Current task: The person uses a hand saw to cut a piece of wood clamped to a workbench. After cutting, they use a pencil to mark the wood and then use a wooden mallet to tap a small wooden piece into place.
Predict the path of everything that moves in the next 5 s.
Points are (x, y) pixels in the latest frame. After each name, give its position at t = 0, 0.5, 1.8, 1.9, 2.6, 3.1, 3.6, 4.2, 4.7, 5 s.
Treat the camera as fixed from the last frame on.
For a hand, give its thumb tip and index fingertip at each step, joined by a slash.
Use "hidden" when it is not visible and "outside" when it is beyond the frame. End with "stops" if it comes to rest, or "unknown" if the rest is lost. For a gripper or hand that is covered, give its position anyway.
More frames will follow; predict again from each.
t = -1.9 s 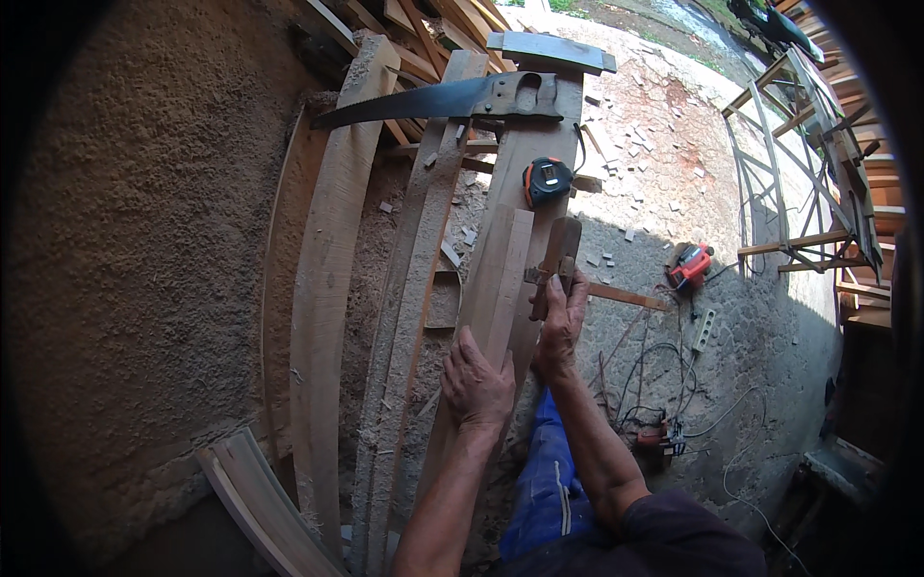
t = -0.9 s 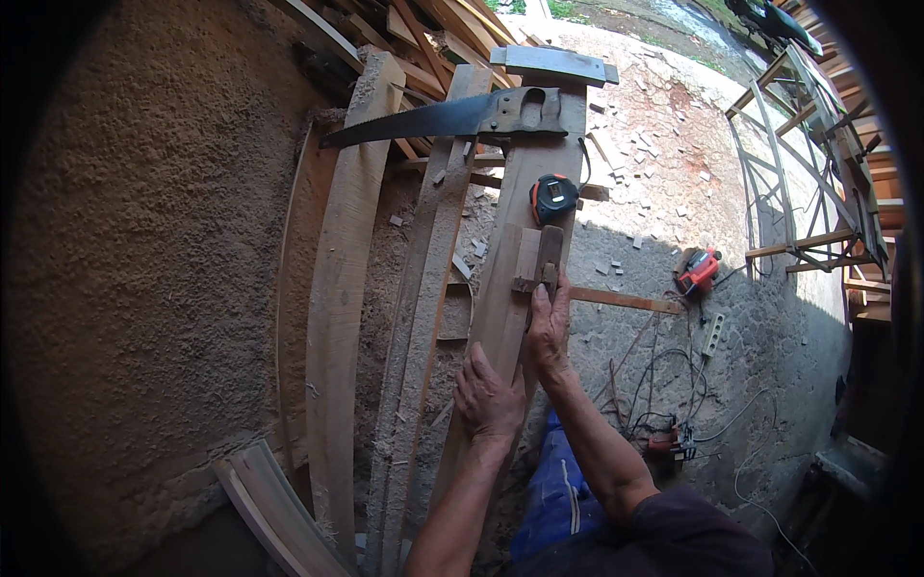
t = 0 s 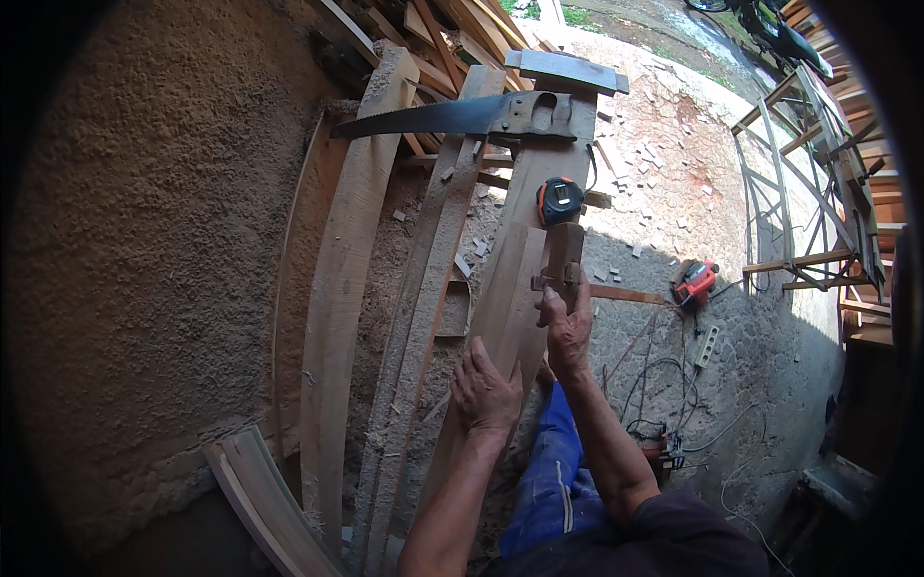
wooden marking gauge: (563, 274) (650, 261) (630, 248) (639, 247) (629, 242) (643, 246) (651, 240) (558, 273) (552, 276) (560, 254)
right hand: (552, 291)/(574, 263) (679, 285)/(639, 266) (662, 268)/(619, 255) (664, 269)/(620, 254) (660, 261)/(613, 248) (671, 269)/(621, 246) (676, 269)/(626, 248) (559, 279)/(564, 261) (545, 285)/(554, 264) (549, 262)/(562, 243)

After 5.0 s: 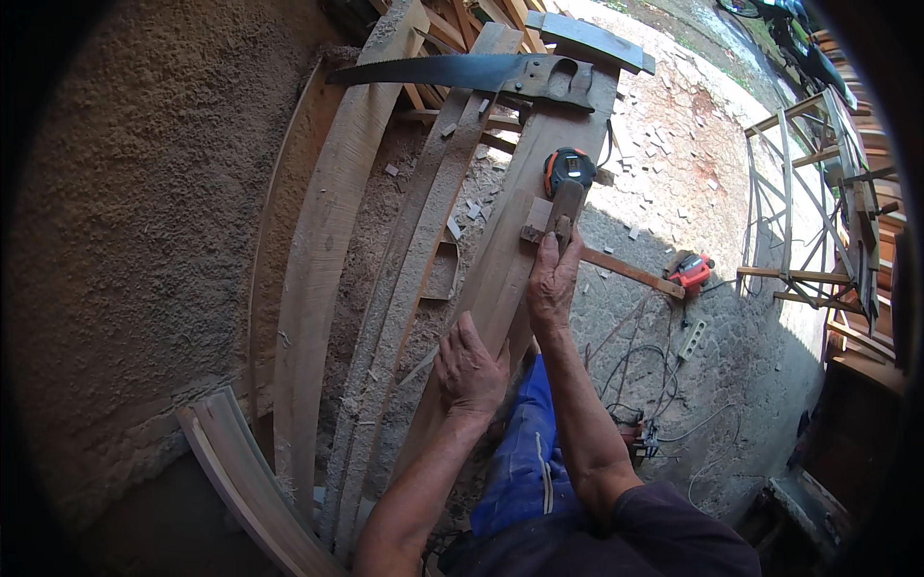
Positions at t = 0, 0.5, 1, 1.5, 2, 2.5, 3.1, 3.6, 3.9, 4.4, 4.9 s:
wooden marking gauge: (562, 229) (563, 221) (587, 249) (550, 252) (552, 243) (558, 213) (637, 244) (505, 180) (474, 200) (482, 234) (491, 225)
long planed wooden board: (484, 325) (481, 324) (483, 322) (483, 322) (482, 320) (479, 323) (477, 328) (461, 354) (444, 379) (443, 409) (453, 398)
left hand: (502, 343)/(460, 312) (501, 341)/(460, 309) (502, 340)/(463, 308) (503, 340)/(461, 309) (501, 339)/(459, 309) (501, 336)/(461, 306) (502, 334)/(464, 303) (510, 324)/(474, 311) (482, 324)/(473, 326) (450, 328)/(457, 335) (446, 327)/(457, 333)
right hand: (549, 237)/(565, 218) (549, 229)/(567, 212) (580, 259)/(591, 238) (537, 257)/(552, 240) (537, 247)/(557, 232) (548, 222)/(567, 208) (633, 253)/(644, 229) (517, 195)/(505, 167) (492, 206)/(467, 205) (510, 239)/(469, 253) (518, 221)/(478, 235)

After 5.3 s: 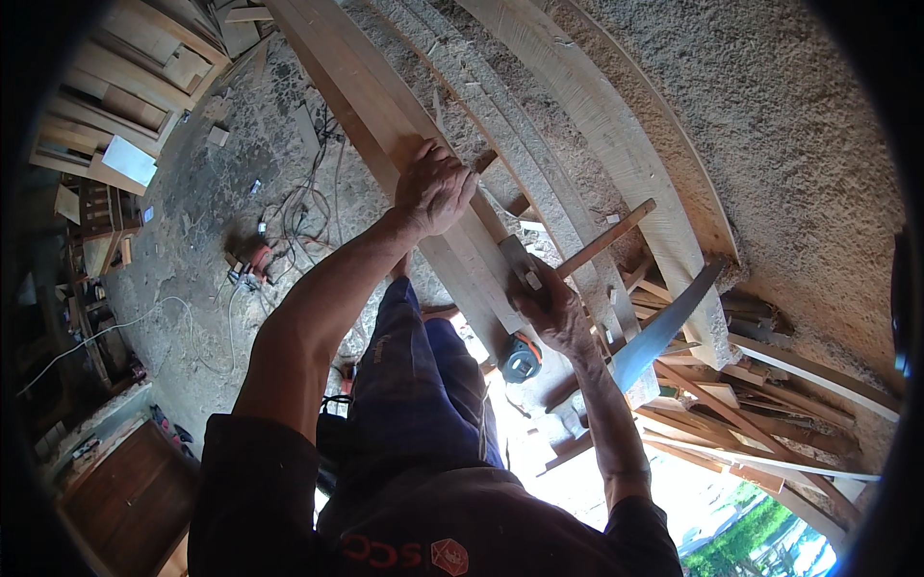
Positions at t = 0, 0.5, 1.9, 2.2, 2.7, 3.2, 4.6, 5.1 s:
wooden marking gauge: (530, 276) (523, 253) (527, 209) (529, 213) (452, 158) (455, 159) (456, 194) (527, 342)
long planed wooden board: (407, 141) (407, 135) (379, 95) (347, 49) (377, 113) (368, 82) outside hidden
left hand: (472, 179)/(462, 177) (473, 175)/(471, 173) (473, 192)/(478, 179) (380, 52)/(341, 32) (331, 22)/(320, 6) (335, 92)/(371, 50) unknown
right hand: (516, 296)/(525, 254) (511, 280)/(519, 242) (502, 225)/(526, 192) (501, 218)/(545, 196) (423, 159)/(479, 151) (426, 168)/(478, 153) (415, 192)/(487, 200) (510, 322)/(548, 346)

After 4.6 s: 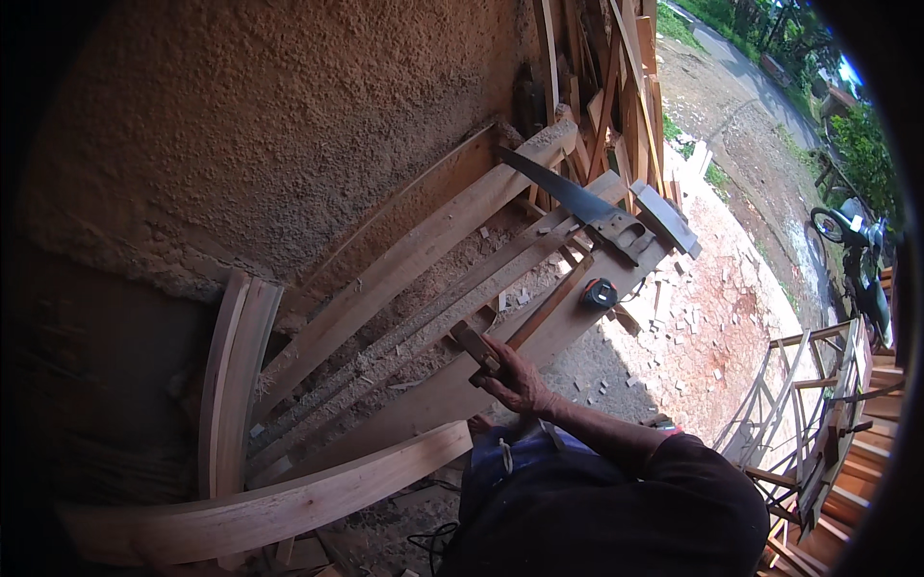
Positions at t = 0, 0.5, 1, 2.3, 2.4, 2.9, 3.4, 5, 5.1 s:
wooden marking gauge: (484, 355) (584, 295) (630, 282) (583, 330) (594, 324) (611, 312) (616, 307) (543, 305) (563, 291)
long planed wooden board: (231, 522) (179, 277) (433, 383) (497, 360) (502, 356) (508, 351) (508, 348) (448, 392) (448, 394)
left hand: (154, 543)/(143, 538) (224, 418)/(171, 385) (400, 442)/(382, 403) (500, 383)/(487, 348) (501, 381)/(489, 346) (504, 381)/(492, 345) (504, 378)/(493, 344) (494, 371)/(486, 359) (490, 374)/(481, 361)
right hand: (484, 382)/(486, 335) (571, 310)/(584, 279) (613, 287)/(637, 268) (577, 327)/(592, 325) (587, 321)/(599, 320) (596, 313)/(605, 313) (611, 302)/(622, 302) (564, 314)/(532, 307) (577, 302)/(547, 295)

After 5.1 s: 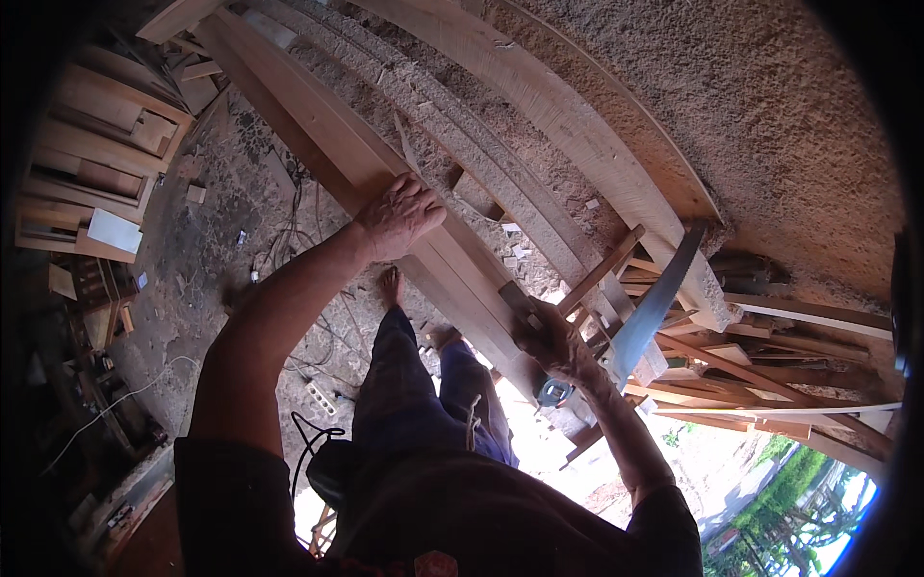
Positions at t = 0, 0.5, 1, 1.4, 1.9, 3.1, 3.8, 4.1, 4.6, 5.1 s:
wooden marking gauge: (530, 316) (522, 296) (533, 306) (513, 282) (507, 262) (292, 223) (227, 230) (201, 242) (199, 381) (273, 382)
long planed wooden board: (378, 176) (378, 176) (387, 179) (384, 178) (382, 169) (222, 153) (222, 153) (222, 153) (222, 153) hidden
left hand: (414, 226)/(429, 212) (417, 223)/(431, 212) (416, 226)/(435, 212) (413, 224)/(432, 210) (421, 232)/(442, 203) (279, 369)/(282, 370) (336, 397)/(344, 395) (255, 376)/(260, 373) (201, 399)/(214, 384) (270, 385)/(279, 383)
right hand: (516, 336)/(524, 293) (513, 322)/(521, 280) (520, 329)/(528, 291) (503, 308)/(512, 269) (501, 290)/(508, 251) (302, 252)/(296, 209) (230, 238)/(233, 229) (196, 243)/(210, 243) (195, 383)/(208, 383) (235, 365)/(245, 367)

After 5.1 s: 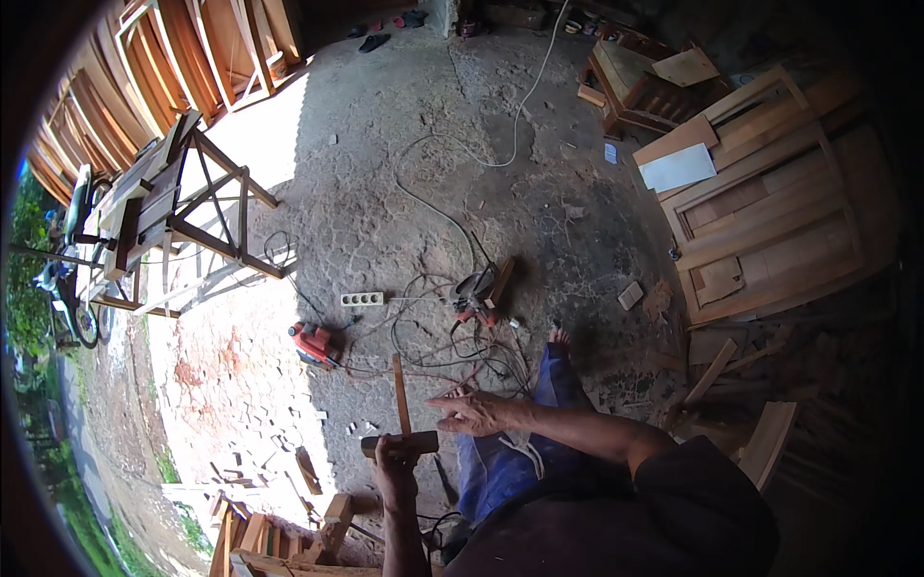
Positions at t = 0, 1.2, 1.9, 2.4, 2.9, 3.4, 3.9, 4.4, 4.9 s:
wooden marking gauge: (400, 443) hidden (506, 382) (506, 332) (491, 247) (592, 314) (627, 308) (659, 302) (647, 261)
red circular saw with wooden guide: (481, 296) (483, 300) (605, 212) (670, 180) (659, 206) (638, 205) (633, 197) (635, 204) (637, 192)
left hand: (399, 449)/(396, 440) (489, 498)/(491, 503) (501, 377)/(503, 387) (507, 320)/(503, 326) (492, 239)/(489, 248) (573, 298)/(575, 306) (641, 344)/(645, 348) (661, 299)/(664, 306) (645, 256)/(651, 268)
right hand: (441, 426)/(433, 404) (495, 320)/(496, 317) (605, 216)/(613, 219) (681, 173)/(683, 180) (674, 189)/(675, 202) (639, 199)/(640, 204) (637, 193)/(640, 197) (642, 194)/(645, 199) (618, 183)/(615, 178)

